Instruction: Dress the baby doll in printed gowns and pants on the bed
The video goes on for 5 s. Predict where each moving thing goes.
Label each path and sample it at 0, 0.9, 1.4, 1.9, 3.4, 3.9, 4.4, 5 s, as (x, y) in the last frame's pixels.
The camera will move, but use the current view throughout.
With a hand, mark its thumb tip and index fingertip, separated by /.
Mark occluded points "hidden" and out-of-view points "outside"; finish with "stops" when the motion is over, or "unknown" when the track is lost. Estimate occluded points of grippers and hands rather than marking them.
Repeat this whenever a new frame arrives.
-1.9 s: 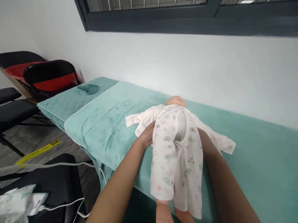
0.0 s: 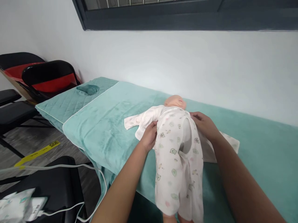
baby doll: (177, 127) (177, 128) (175, 128) (175, 134) (176, 136) (178, 136) (180, 127) (179, 119)
white printed baby pants: (179, 160) (178, 161) (176, 159) (174, 161) (174, 168) (175, 170) (176, 161) (174, 143)
white printed baby gown: (171, 110) (171, 110) (171, 110) (171, 110) (171, 110) (171, 110) (175, 110) (178, 108)
left hand: (166, 126)/(162, 124) (164, 126)/(161, 126) (164, 125)/(161, 121) (154, 133)/(155, 128) (137, 204)/(141, 201) (169, 138)/(162, 131) (172, 127)/(165, 117) (155, 118)/(155, 112)
right hand: (191, 116)/(188, 118) (191, 122)/(189, 122) (192, 120)/(190, 118) outside/(197, 210) outside (202, 151)/(204, 145) (195, 130)/(189, 132) (194, 142)/(189, 135)

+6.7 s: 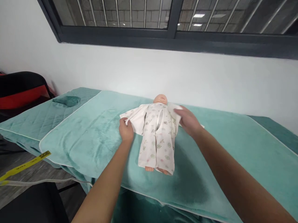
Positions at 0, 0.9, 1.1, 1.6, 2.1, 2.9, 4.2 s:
white printed baby gown: (159, 111) (159, 115) (159, 118) stops
left hand: (128, 122)/(128, 119) (167, 119)/(174, 120) (153, 101)/(155, 101) (161, 99)/(161, 101) (160, 101)/(159, 101) (159, 101)/(161, 101) (161, 102)/(160, 104)
right hand: (174, 111)/(171, 110) (164, 103)/(166, 106) (161, 104)/(166, 106) (166, 100)/(165, 103) (163, 102)/(161, 103) (162, 103)/(161, 103) (163, 104)/(161, 104)

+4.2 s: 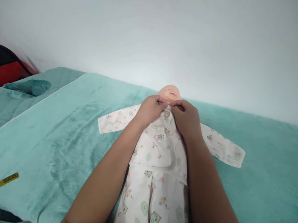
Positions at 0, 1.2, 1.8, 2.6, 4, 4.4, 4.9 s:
left hand: (169, 104)/(167, 107) (168, 116)/(167, 118) (170, 113)/(169, 115) (171, 114)/(169, 114) (166, 120)/(163, 112) (167, 120)/(164, 114) (167, 127)/(167, 128)
right hand: (173, 109)/(170, 107) (175, 119)/(174, 121) (177, 117)/(175, 117) (173, 118)/(172, 114) (170, 121)/(169, 113) (169, 122)/(169, 114) (169, 121)/(178, 132)

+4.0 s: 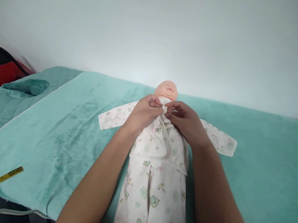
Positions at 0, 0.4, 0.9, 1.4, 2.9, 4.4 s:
left hand: (162, 114)/(160, 107) (164, 113)/(161, 108) (164, 119)/(164, 121) (167, 129)/(161, 128) (168, 122)/(167, 121) (162, 124)/(163, 121)
right hand: (166, 115)/(166, 108) (166, 115)/(166, 108) (166, 114)/(174, 124) (165, 120)/(172, 130) (168, 116)/(170, 118) (174, 122)/(178, 134)

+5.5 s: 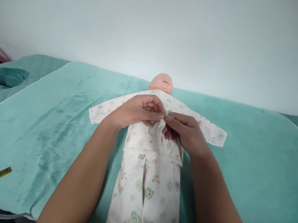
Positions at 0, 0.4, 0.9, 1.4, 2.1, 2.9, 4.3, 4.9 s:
white printed baby gown: (156, 127) (156, 127) (156, 127) (156, 127) (156, 126) (156, 126) (155, 117) (154, 118)
left hand: (166, 117)/(161, 114) (165, 117)/(163, 115) (167, 119)/(164, 115) (161, 119)/(163, 114) (158, 118)/(162, 112) (161, 113)/(161, 112) (98, 120)/(93, 111) (89, 111)/(90, 104)
right hand: (165, 116)/(165, 132) (166, 116)/(165, 121) (159, 122)/(166, 121) (159, 123)/(166, 121) (161, 121)/(165, 120) (166, 112)/(167, 117) (214, 139)/(223, 135) (217, 125)/(219, 121)

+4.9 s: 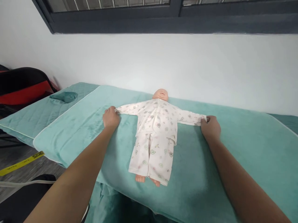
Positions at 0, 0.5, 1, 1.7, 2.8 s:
left hand: (116, 113)/(116, 109) (117, 117)/(120, 112) (115, 121)/(115, 116) (113, 122)/(114, 119) (116, 157)/(123, 149)
right hand: (203, 121)/(206, 118) (176, 151)/(175, 143) (160, 190)/(164, 195) (138, 179)/(138, 175) (140, 182)/(141, 179)

